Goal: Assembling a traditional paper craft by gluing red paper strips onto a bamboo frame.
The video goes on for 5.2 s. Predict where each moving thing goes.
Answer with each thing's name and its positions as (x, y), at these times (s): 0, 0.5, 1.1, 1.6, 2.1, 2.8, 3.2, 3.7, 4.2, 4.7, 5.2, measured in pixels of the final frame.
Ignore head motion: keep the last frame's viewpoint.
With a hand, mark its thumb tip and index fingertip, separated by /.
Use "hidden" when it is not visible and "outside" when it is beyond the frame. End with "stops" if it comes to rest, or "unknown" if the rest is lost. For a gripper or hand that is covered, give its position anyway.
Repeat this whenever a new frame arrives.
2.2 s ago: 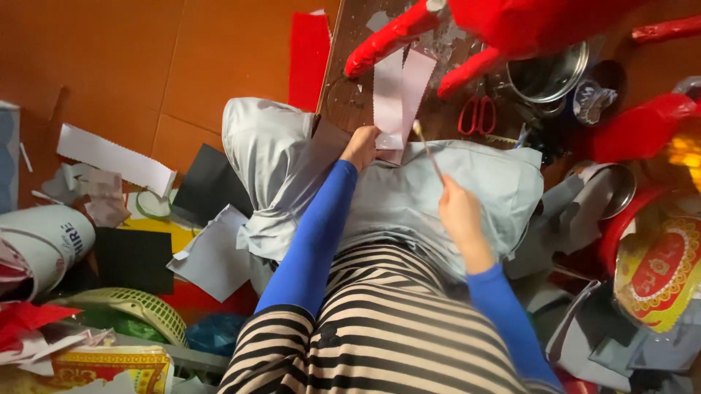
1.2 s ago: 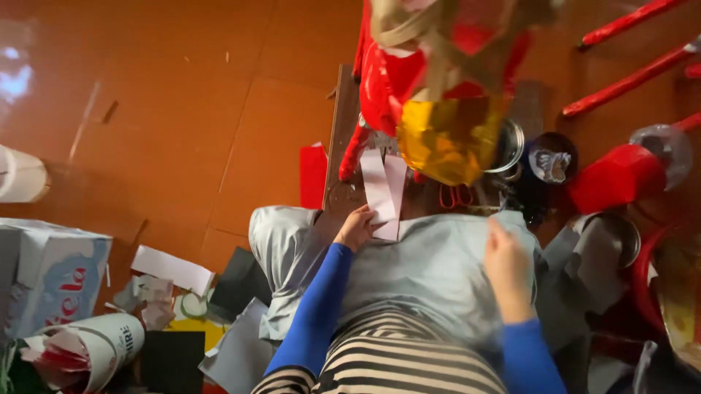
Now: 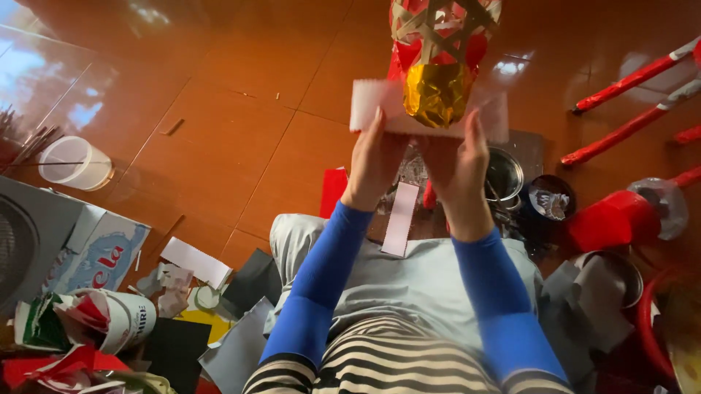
red paper horse on bamboo frame: (438, 55) (438, 55) (441, 55) (440, 50) (442, 56) (439, 62) (431, 70) (434, 73) (428, 92) (427, 87) (438, 96)
red paper strip with white back: (427, 120) (381, 78) (381, 66) (397, 38) (409, 41) (415, 37) (407, 35) (408, 31) hidden hidden hidden
left hand: (376, 112)/(402, 102) (387, 80)/(416, 67) (435, 86)/(416, 44) (440, 84)/(389, 20) (438, 89)/(396, 15) (408, 74)/(409, 41) (404, 46)/(416, 33) (406, 41)/(413, 21) (407, 43)/(414, 40) (372, 66)/(367, 41) (317, 227)/(313, 224)
right hand: (479, 110)/(443, 93) (492, 83)/(464, 54) (478, 81)/(452, 79) (466, 76)/(487, 42) (450, 63)/outside (448, 54)/outside (447, 53)/outside (472, 31)/(487, 28) (448, 27)/(452, 40) (518, 91)/(505, 98) (382, 165)/(389, 158)

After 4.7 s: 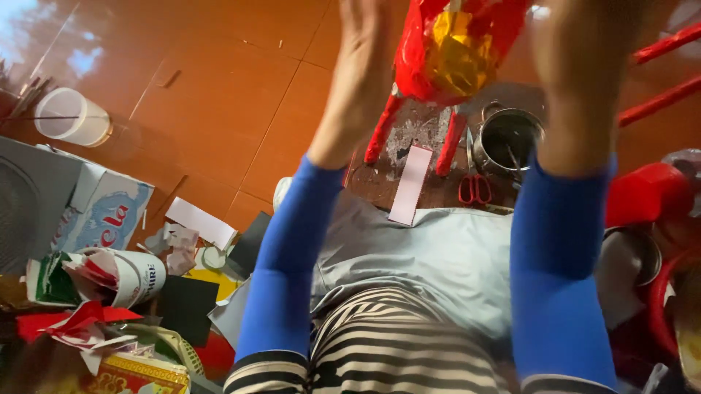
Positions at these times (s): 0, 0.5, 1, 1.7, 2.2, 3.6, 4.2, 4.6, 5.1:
red paper horse on bamboo frame: (451, 49) (461, 52) (459, 15) (272, 117) (296, 125) (290, 96) (281, 108) (289, 75) (289, 75)
left hand: (384, 22)/outside (323, 199)/(318, 195) (291, 194)/(291, 192) (323, 177)/(317, 173) (330, 193)/(330, 182) (279, 164)/(276, 158) (292, 186)/(290, 182) (322, 193)/(322, 190) (409, 216)/(392, 201)
right hand: (569, 58)/(550, 64) (394, 134)/(401, 126) (412, 95)/(413, 102) (351, 119)/(346, 96) (336, 185)/(331, 173) (332, 195)/(330, 180) (401, 222)/(400, 214) (404, 225)/(407, 216) (418, 215)/(418, 212)

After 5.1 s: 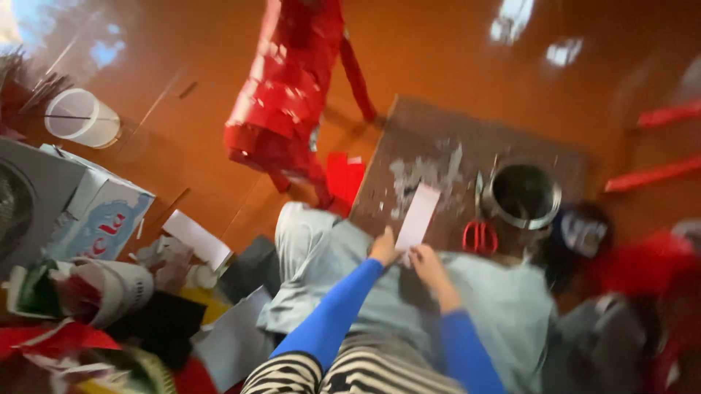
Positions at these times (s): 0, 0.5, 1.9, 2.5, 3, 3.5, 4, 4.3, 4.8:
red paper horse on bamboo frame: (287, 93) (287, 93) (287, 93) (287, 93) (287, 93) (287, 93) (287, 93) (287, 93) (290, 70)
wooden glue stick: (524, 214) (519, 212) (416, 191) (411, 250) (415, 263) (417, 188) hidden hidden hidden
red paper strip with white back: (417, 217) (401, 209) (409, 215) (407, 213) (409, 214) (404, 215) (409, 217) (412, 216) (447, 226)
left hand: (404, 248)/(389, 229) (393, 227)/(393, 223) (401, 236)/(402, 233) (397, 233)/(406, 234) (397, 232)/(405, 233) (399, 238)/(405, 239) (401, 237)/(408, 239) (403, 231)/(412, 231) (342, 182)/(334, 190)
right hand: (414, 250)/(415, 246) (524, 225)/(528, 212) (432, 222)/(427, 211) (425, 294)/(422, 282) (433, 306)/(430, 295) (422, 224)/(419, 209) (498, 225)/(500, 221) (470, 232)/(469, 224) (457, 232)/(460, 220)

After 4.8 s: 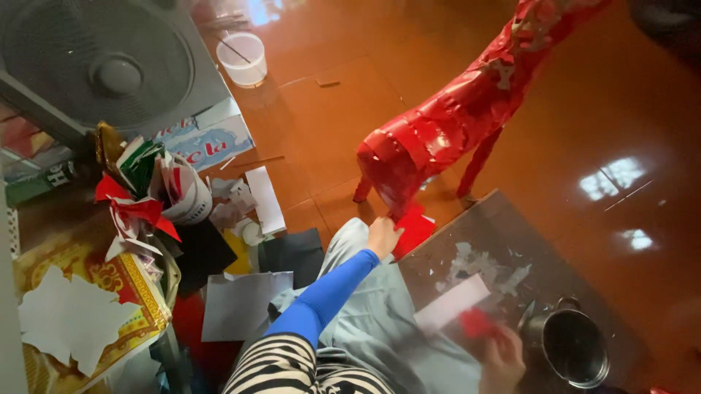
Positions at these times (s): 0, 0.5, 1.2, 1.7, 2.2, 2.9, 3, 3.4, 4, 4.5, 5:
red paper horse on bamboo frame: (444, 126) (432, 110) (368, 148) (379, 150) (379, 150) (379, 150) (379, 150) (379, 150) (379, 150) (396, 155) (385, 161)
red paper strip with white back: (476, 324) (475, 331) (450, 290) (424, 274) (381, 231) (413, 131) (415, 129) (412, 140) (416, 144) (413, 142) (408, 145)
left hand: (407, 229)/(395, 232) (382, 203)/(377, 187) (335, 246)/(327, 239) (418, 262)/(424, 250) (361, 197)/(365, 193) (396, 70)/(398, 84) (395, 72)/(396, 85) (396, 80)/(398, 92) (402, 90)/(402, 100) (410, 96)/(421, 88) (404, 100)/(405, 92)
right hand: (488, 335)/(497, 325) (484, 339)/(491, 330) (460, 297)/(459, 289) (431, 261)/(430, 255) (421, 261)/(417, 247) (453, 151)/(449, 144) (455, 151)/(453, 144) (453, 148)/(449, 139) (449, 162)/(453, 139) (440, 159)/(462, 135) (441, 158)/(462, 142)

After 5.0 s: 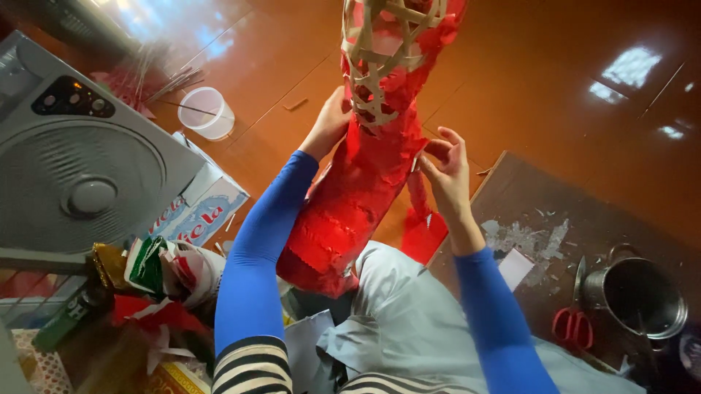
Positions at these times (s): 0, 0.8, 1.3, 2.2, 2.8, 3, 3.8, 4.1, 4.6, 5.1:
red paper horse on bamboo frame: (359, 188) (363, 180) (365, 178) (350, 177) stops
red paper offcuts with white backs: (423, 235) (423, 235) (423, 235) (423, 235) (422, 226) (424, 221) (423, 226) (423, 224) (496, 292) (467, 282)
left hand: (363, 103)/(362, 94) (347, 98)/(374, 106) (347, 100)/(373, 104) (387, 233)/(401, 220) (419, 235)/(410, 227) (428, 229)/(399, 216) (419, 231)/(412, 227) (425, 232)/(422, 225) (497, 292)/(494, 268) (465, 277)/(476, 277)
right hand: (421, 156)/(438, 130) (426, 155)/(443, 125) (420, 156)/(430, 125) (446, 298)/(447, 285) (516, 326)/(519, 319) (511, 327)/(515, 321) (507, 321)/(509, 315) (507, 318)/(508, 313) (497, 296)/(499, 286) (515, 293)/(517, 287)

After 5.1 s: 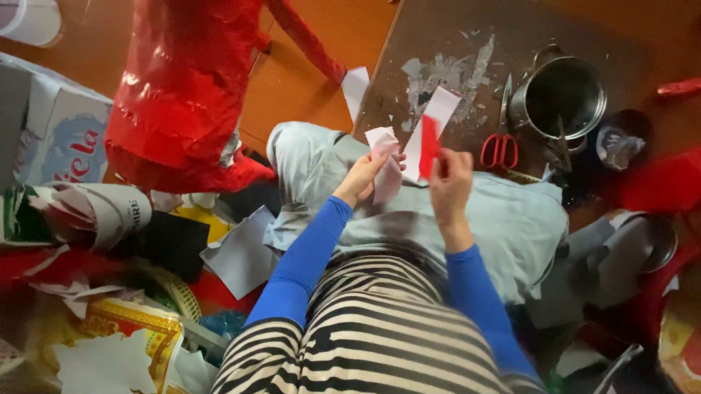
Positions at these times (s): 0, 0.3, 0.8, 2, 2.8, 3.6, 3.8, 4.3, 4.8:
wooden glue stick: (563, 138) (563, 138) (563, 138) (563, 138) (563, 138) (529, 121) (515, 127) (406, 133) (398, 175)
red paper offcuts with white backs: (384, 162) (387, 147) (422, 158) (415, 137) (421, 124) (412, 105) stops
short white paper scrap: (355, 91) (355, 91) (352, 82) (394, 128) (399, 130) (394, 111) (396, 122) (402, 131) (405, 123)
left hand: (386, 153)/(398, 149) (389, 145)/(404, 149) (361, 102)/(358, 97) (397, 150)/(400, 143) (386, 143)/(392, 134) (379, 129)/(379, 119) (387, 138)/(395, 133) (393, 149)/(391, 129) (396, 138)/(403, 136)
right hand: (434, 160)/(436, 152) (393, 167)/(396, 154) (436, 178)/(435, 169) (425, 161)/(426, 156) (492, 122)/(485, 108) (514, 158)/(513, 146) (504, 161)/(493, 156) (427, 161)/(421, 145) (416, 210)/(414, 192)

